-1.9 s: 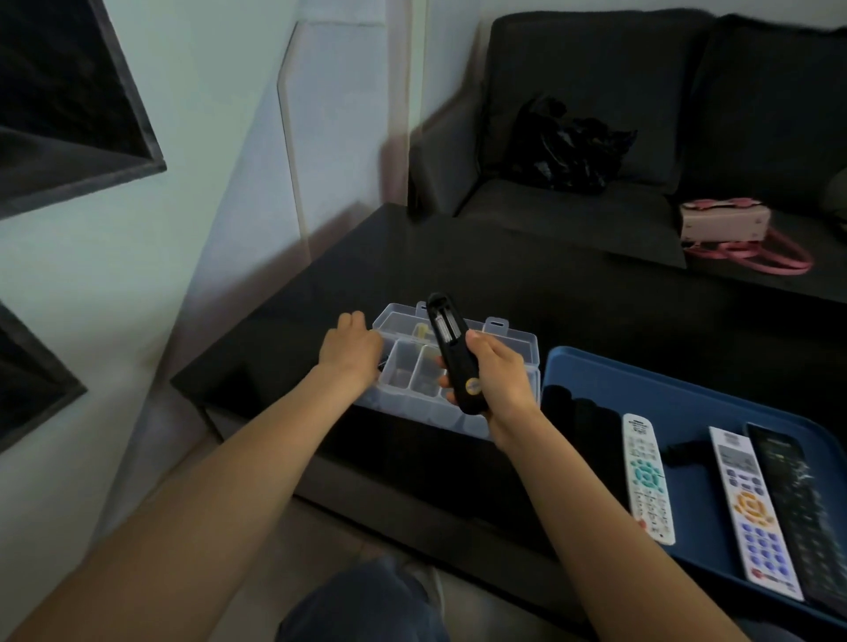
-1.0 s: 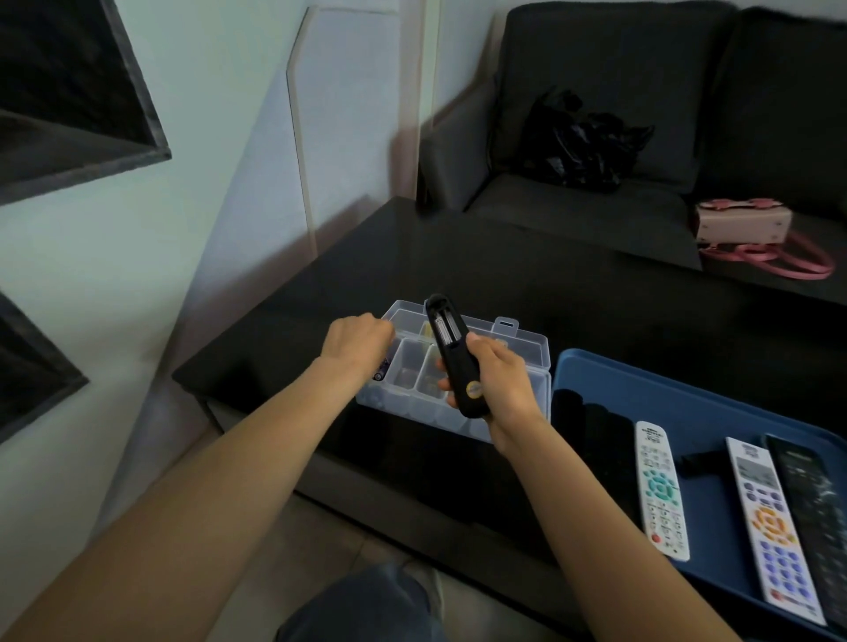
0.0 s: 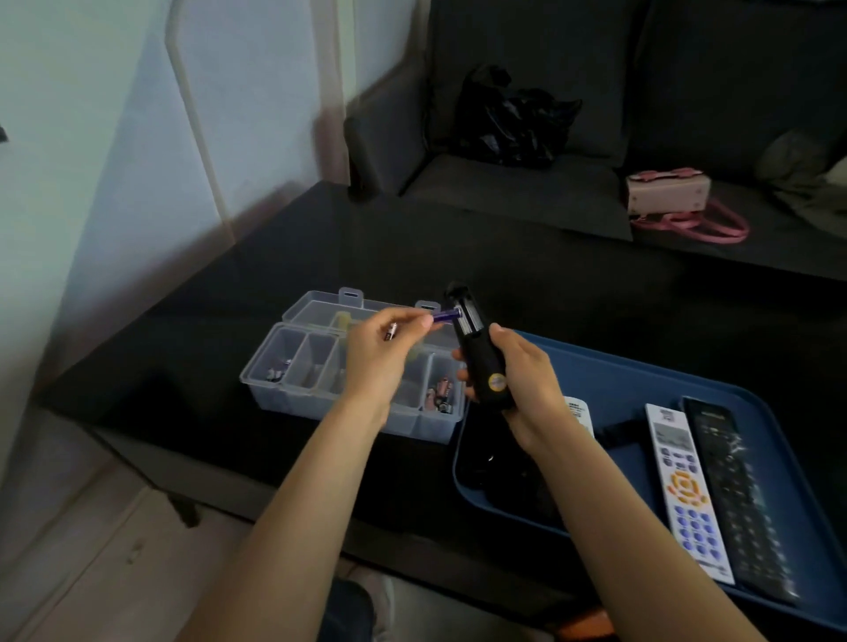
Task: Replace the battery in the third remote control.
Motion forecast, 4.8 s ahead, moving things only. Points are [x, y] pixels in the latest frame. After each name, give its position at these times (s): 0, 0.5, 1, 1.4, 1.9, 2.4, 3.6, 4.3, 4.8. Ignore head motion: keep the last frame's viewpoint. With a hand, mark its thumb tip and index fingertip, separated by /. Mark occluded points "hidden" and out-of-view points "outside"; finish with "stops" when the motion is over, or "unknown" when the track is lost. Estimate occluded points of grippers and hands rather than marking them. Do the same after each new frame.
black remote with beige face: [480, 348] [513, 369] [526, 372] [525, 356] [539, 370] [536, 371] [503, 485] [487, 547] [479, 531]
purple battery: [445, 316] [489, 333] [506, 346] [516, 344] [528, 342] hidden hidden hidden hidden
purple battery: [392, 331] [438, 329] [453, 331] [475, 331] [504, 331] [519, 336] hidden hidden outside
left hand: [430, 313]/[431, 312] [476, 316]/[479, 310] [498, 326]/[489, 329] [526, 333]/[522, 337] [507, 317]/[505, 313] [519, 320]/[507, 322] [482, 423]/[473, 416] [460, 466]/[455, 467] [414, 499]/[452, 449]
right hand: [488, 325]/[464, 336] [522, 348]/[497, 349] [537, 349]/[510, 347] [534, 351]/[511, 345] [552, 349]/[527, 349] [547, 349]/[521, 351] [514, 456]/[487, 468] [504, 510]/[471, 534] [498, 506]/[466, 497]

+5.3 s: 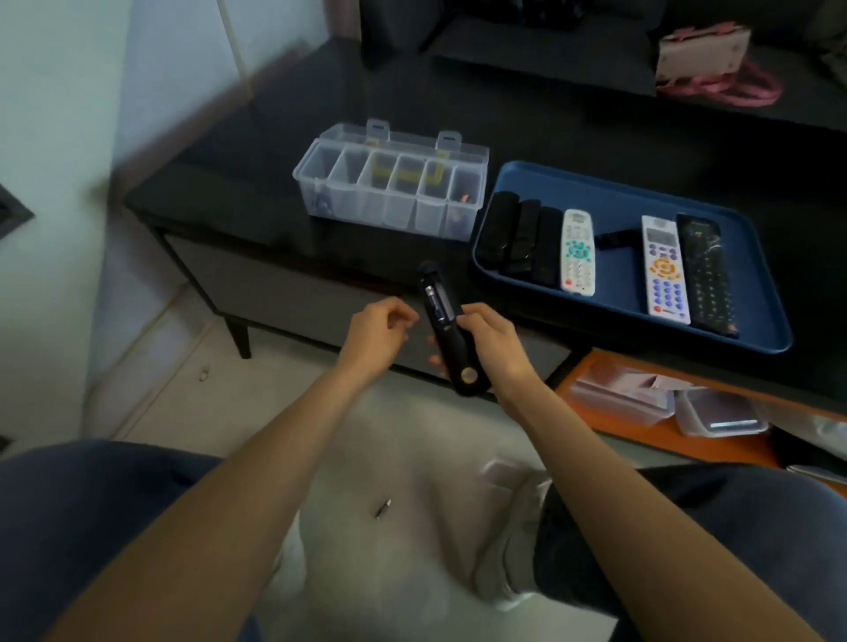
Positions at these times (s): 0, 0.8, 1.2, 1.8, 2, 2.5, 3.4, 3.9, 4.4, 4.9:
black remote with beige face: [450, 331] [377, 419] [376, 409] [384, 330] [422, 286] [473, 222] [548, 222] [631, 223] [658, 224] [632, 227]
purple battery: [434, 302] [365, 406] [363, 395] [367, 311] hidden hidden [537, 179] [630, 189] [660, 190] [621, 194]
purple battery: [383, 508] [343, 423] [332, 399] [313, 291] [368, 236] [455, 196] [565, 145] [669, 162] [711, 164] [666, 166]
black battery cover: [617, 240] [617, 240] [617, 240] [617, 240] [617, 240] [617, 240] [617, 240] [615, 216] [614, 190] [586, 192]
left hand: [396, 326]/[416, 319] [337, 481]/[336, 460] [337, 401]/[329, 398] [366, 286]/[343, 285] [410, 244]/[396, 242] [465, 192]/[463, 179] [552, 193]/[530, 158] [571, 187]/[585, 181] [606, 196]/[601, 196] [590, 168]/[611, 175]
right hand: [458, 320]/[446, 318] [374, 412]/[373, 415] [374, 402]/[370, 404] [378, 316]/[370, 313] [418, 266]/[405, 265] [473, 203]/[459, 203] [554, 207]/[540, 202] [636, 209]/[620, 203] [665, 210]/[653, 201] [640, 212]/[620, 206]

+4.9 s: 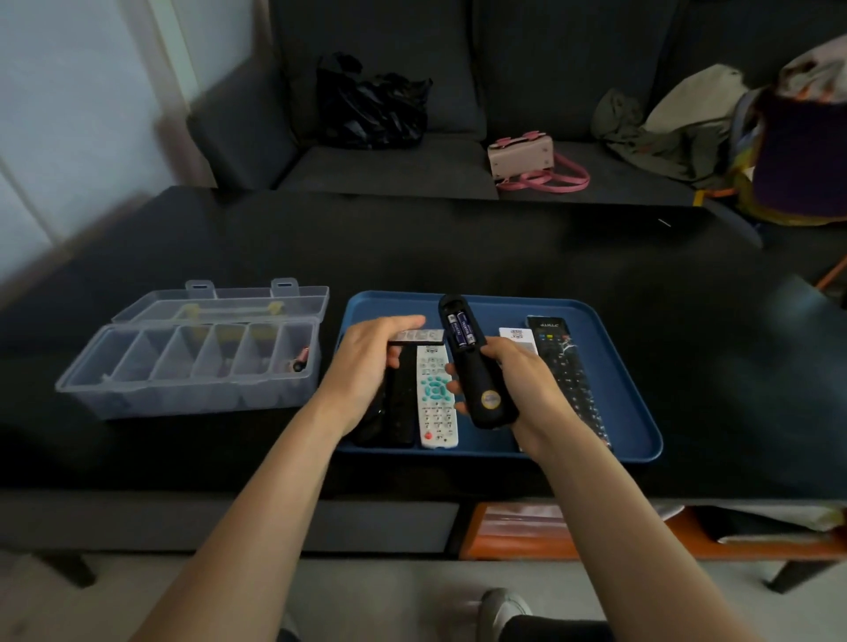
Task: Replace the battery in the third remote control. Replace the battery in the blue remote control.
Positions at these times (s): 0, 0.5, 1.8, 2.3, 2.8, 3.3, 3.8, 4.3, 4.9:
black remote with beige face: [475, 363] [467, 370] [443, 356] [447, 350] [450, 358] [479, 359] [481, 362] [493, 430] [493, 430]
black battery cover: [417, 336] [421, 325] [448, 315] [445, 307] [448, 319] hidden hidden hidden hidden
blue remote with white face: [437, 394] [437, 394] [437, 394] [437, 394] [437, 394] [437, 394] [437, 394] [429, 396] [446, 353]
left hand: [409, 317]/[435, 318] [413, 313]/[412, 286] [436, 325]/[426, 298] [430, 326]/[427, 298] [405, 347]/[432, 308] [420, 374]/[440, 346] [403, 375]/[434, 355] [373, 379]/[399, 342] [389, 377]/[394, 345]
right hand: [477, 347]/[458, 342] [466, 350]/[446, 343] [443, 342]/[438, 324] [450, 337]/[426, 324] [451, 341]/[430, 332] [471, 374]/[477, 338] [472, 387]/[478, 353] [410, 394]/[433, 361] [461, 327]/[434, 329]

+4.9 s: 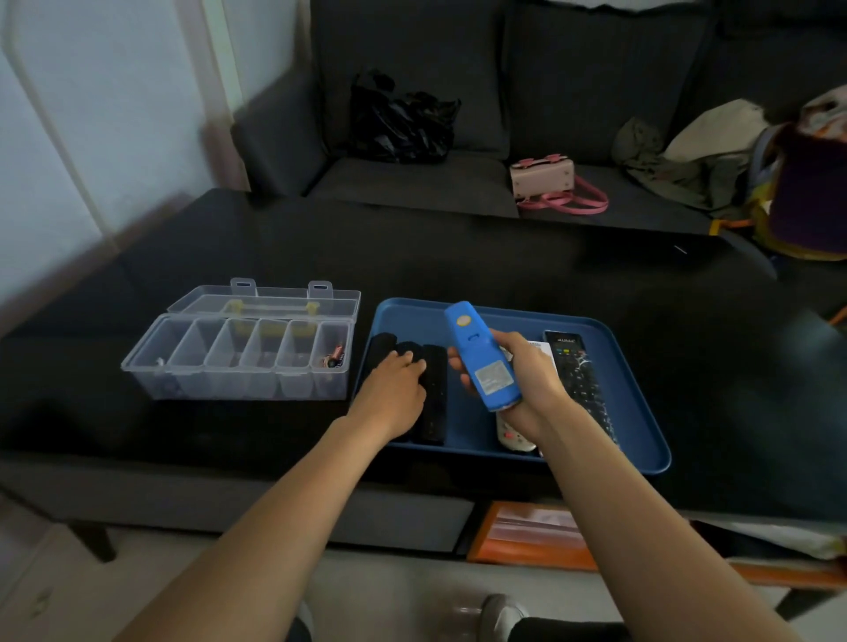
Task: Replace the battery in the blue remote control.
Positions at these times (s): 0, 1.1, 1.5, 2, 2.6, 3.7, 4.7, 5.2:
blue remote with white face: [482, 356] [461, 363] [485, 374] [517, 365] [471, 373] [443, 371] [431, 383] [431, 381]
blue battery cover: [467, 327] [447, 330] [462, 336] [458, 365] hidden hidden hidden hidden
black and gold battery: hidden hidden hidden [481, 331] [439, 340] [426, 339] [415, 356] [418, 354]
black and gold battery: hidden hidden hidden [489, 327] [447, 338] [433, 337] [421, 352] [423, 351]
left hand: [417, 378]/[422, 349] [447, 343]/[441, 299] [465, 345]/[476, 324] [459, 367]/[456, 361] [445, 334]/[440, 314] [432, 341]/[426, 322] [412, 334]/[412, 334] [413, 335]/[413, 327]
right hand: [490, 336]/[464, 336] [464, 340]/[447, 314] [477, 344]/[455, 328] [505, 341]/[488, 320] [466, 353]/[447, 331] [440, 341]/[436, 335] [428, 355]/[424, 344] [430, 351]/[425, 341]

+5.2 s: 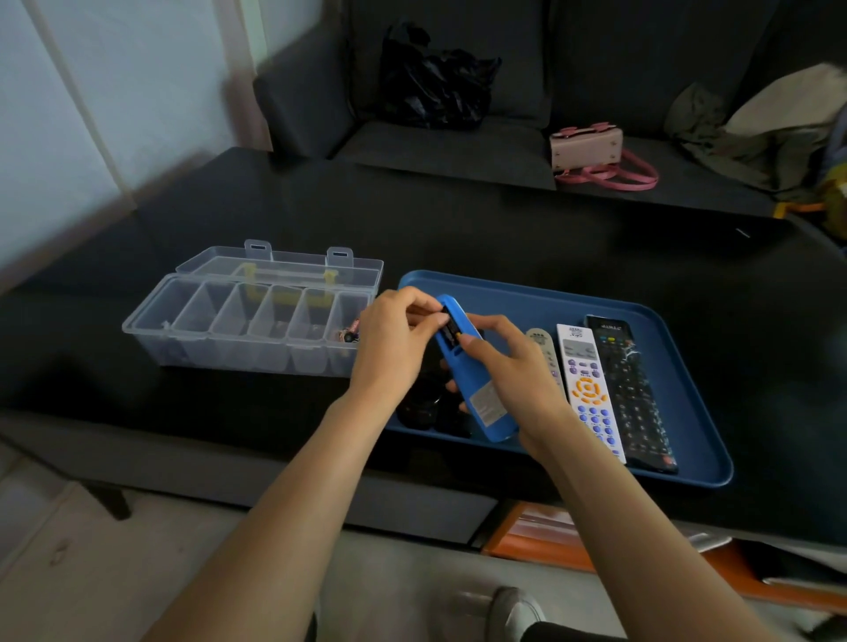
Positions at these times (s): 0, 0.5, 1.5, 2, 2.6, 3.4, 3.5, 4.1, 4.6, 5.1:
left hand: [441, 311]/[441, 302] [430, 317]/[434, 319] [430, 309]/[434, 306] [448, 324]/[448, 320] [450, 319]/[445, 307] [452, 327]/[454, 326] [456, 328]/[453, 320] [461, 315]/[450, 279] [458, 304]/[456, 291] [469, 327]/[444, 270]
right hand: [460, 330]/[455, 319] [449, 332]/[442, 320] [448, 333]/[444, 319] [456, 334]/[452, 325] [468, 336]/[456, 325] [466, 334]/[453, 315] [467, 337]/[454, 320] [487, 334]/[465, 316] [476, 336]/[462, 331] [482, 342]/[458, 320]

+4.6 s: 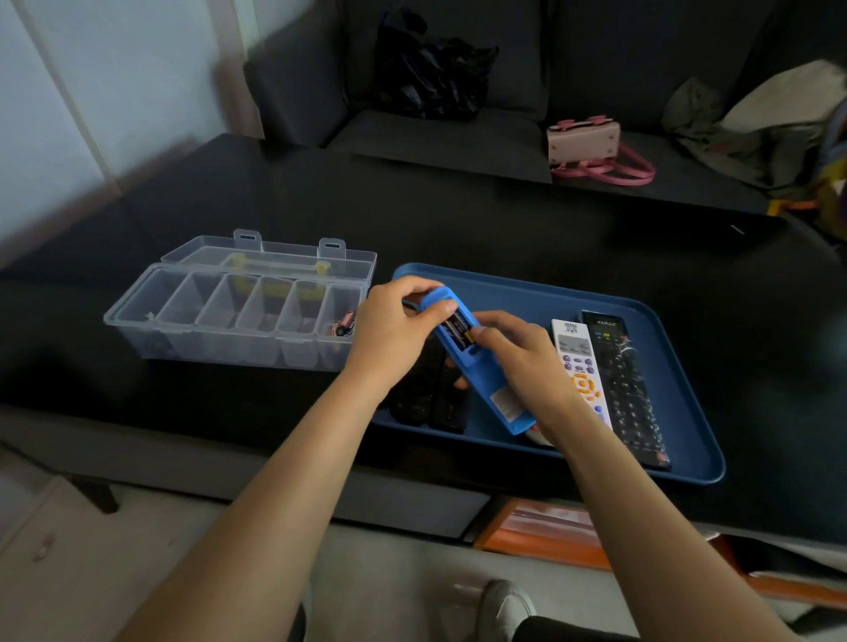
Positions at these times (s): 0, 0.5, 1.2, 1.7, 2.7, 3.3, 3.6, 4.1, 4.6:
black and gold battery: [453, 331] [449, 317] [448, 330] hidden hidden [427, 297] [432, 307] [418, 305] [409, 295]
black and gold battery: [462, 327] [458, 314] [455, 326] hidden hidden [463, 330] [454, 315] [455, 324] [415, 306]
left hand: [452, 298]/[450, 284] [463, 322]/[438, 263] [469, 333]/[444, 300] [458, 330]/[455, 292] [474, 333]/[467, 326] [458, 295]/[452, 291] [469, 318]/[447, 289] [442, 299]/[441, 300] [453, 298]/[437, 297]
right hand: [470, 331]/[455, 325] [476, 337]/[451, 314] [472, 344]/[444, 317] [476, 340]/[451, 320] [478, 340]/[452, 329] [479, 335]/[460, 320] [479, 332]/[463, 309] [475, 328]/[470, 299] [468, 321]/[467, 288]

